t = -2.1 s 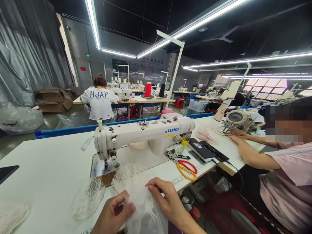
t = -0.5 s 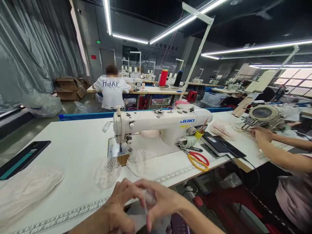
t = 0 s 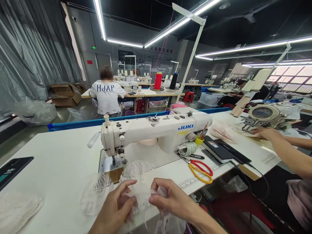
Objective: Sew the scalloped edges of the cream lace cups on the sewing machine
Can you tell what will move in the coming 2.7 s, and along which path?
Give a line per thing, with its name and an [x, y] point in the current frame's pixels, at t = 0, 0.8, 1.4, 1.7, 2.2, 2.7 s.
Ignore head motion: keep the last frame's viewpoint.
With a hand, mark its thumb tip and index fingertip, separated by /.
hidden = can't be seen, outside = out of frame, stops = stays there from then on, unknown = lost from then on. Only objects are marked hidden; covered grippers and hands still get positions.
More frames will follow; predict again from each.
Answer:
sheer white mesh cup piece: [145, 208] [174, 191] [155, 219] outside outside outside
left hand: [138, 193]/[134, 180] [155, 183]/[151, 166] [154, 202]/[150, 215] [155, 228]/[158, 219] outside/[157, 232] outside
right hand: [148, 196]/[154, 196] [172, 160]/[160, 170] [167, 193]/[165, 192] [163, 224]/[153, 209] outside/[162, 205] outside

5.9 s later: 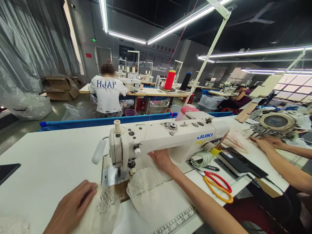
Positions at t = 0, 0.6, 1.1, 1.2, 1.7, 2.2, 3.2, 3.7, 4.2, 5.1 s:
cream lace cup: [101, 209] [91, 216] [82, 226] [82, 224] [97, 214] [100, 218] outside outside outside outside
cream lace cup: [154, 192] [158, 165] [162, 166] stops
left hand: [96, 190]/[97, 189] [89, 189]/[94, 189] [86, 186]/[86, 196] [85, 185]/[85, 194] [90, 190]/[92, 190] [94, 195]/[93, 198] outside outside outside outside
right hand: [150, 156]/[148, 148] [151, 177]/[148, 166] [106, 197]/[102, 189] [107, 198]/[104, 189] [118, 195]/[116, 189] [121, 194]/[124, 196] outside outside outside outside

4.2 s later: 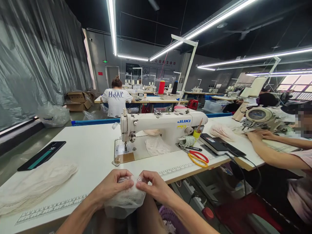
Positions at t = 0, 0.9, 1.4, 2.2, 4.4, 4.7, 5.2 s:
cream lace cup: [125, 198] [133, 196] [138, 195] [113, 162] [120, 150] stops
left hand: [136, 180]/[134, 183] [136, 178]/[131, 184] [139, 178]/[134, 185] [122, 153]/[121, 155] [122, 149]/[124, 153] [120, 151]/[120, 155] [118, 153]/[123, 155]
right hand: [136, 184]/[143, 187] [146, 186]/[147, 193] [147, 196]/[149, 197] [132, 153]/[130, 156] [129, 156]/[128, 153] [130, 155]/[128, 153] [130, 157]/[128, 154]

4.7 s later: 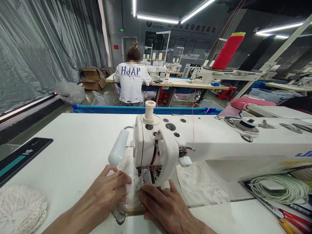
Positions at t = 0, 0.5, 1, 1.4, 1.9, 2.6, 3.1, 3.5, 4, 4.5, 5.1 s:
cream lace cup: [128, 182] [129, 179] [128, 177] [128, 173] [128, 171] [128, 169] [129, 168] [127, 174] [132, 191] [137, 189] [137, 192]
left hand: [125, 188]/[123, 199] [121, 193]/[131, 201] unknown
right hand: [145, 210]/[140, 196] [144, 212]/[141, 197] [145, 213]/[141, 195] [144, 212]/[143, 195] [148, 205]/[144, 186] [148, 205]/[143, 188] [147, 204]/[144, 189] [144, 202]/[143, 187] [144, 213]/[142, 190] [146, 200]/[146, 185] [144, 210]/[145, 198]

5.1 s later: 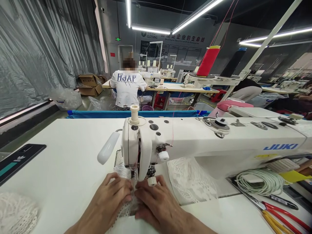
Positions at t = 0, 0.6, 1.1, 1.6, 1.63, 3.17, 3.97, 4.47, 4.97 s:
cream lace cup: [129, 192] [127, 188] [127, 183] [125, 174] [125, 174] [129, 228] [133, 218] [131, 206] [130, 194]
left hand: [128, 192]/[133, 197] [127, 194]/[131, 201] [135, 206]/[138, 196] [132, 191]/[138, 180] [132, 191]/[138, 180] outside/[126, 213] [129, 194]/[131, 196] [125, 190]/[132, 191] [127, 178]/[130, 183]
right hand: [134, 208]/[136, 197] [139, 199]/[140, 205] [137, 213]/[138, 204] [135, 197]/[140, 190] [135, 198]/[140, 191] [145, 208]/[136, 204] [146, 198]/[139, 191] [131, 226]/[135, 199] [137, 198]/[143, 189]

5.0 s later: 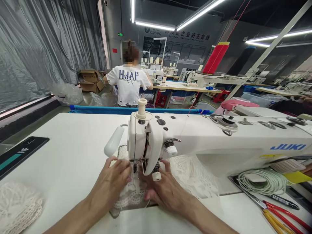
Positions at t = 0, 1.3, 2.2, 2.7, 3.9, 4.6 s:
cream lace cup: [133, 189] [130, 180] [130, 178] [129, 171] [130, 169] [127, 168]
left hand: [130, 173]/[133, 179] [130, 193]/[140, 190] [135, 199]/[141, 195] [134, 189]/[139, 183] [132, 184]/[138, 180] [132, 185]/[136, 181]
right hand: [140, 193]/[146, 184] [147, 195]/[144, 201] [137, 221]/[147, 205] [136, 220]/[138, 179] [140, 197]/[143, 181] [142, 192]/[148, 183]

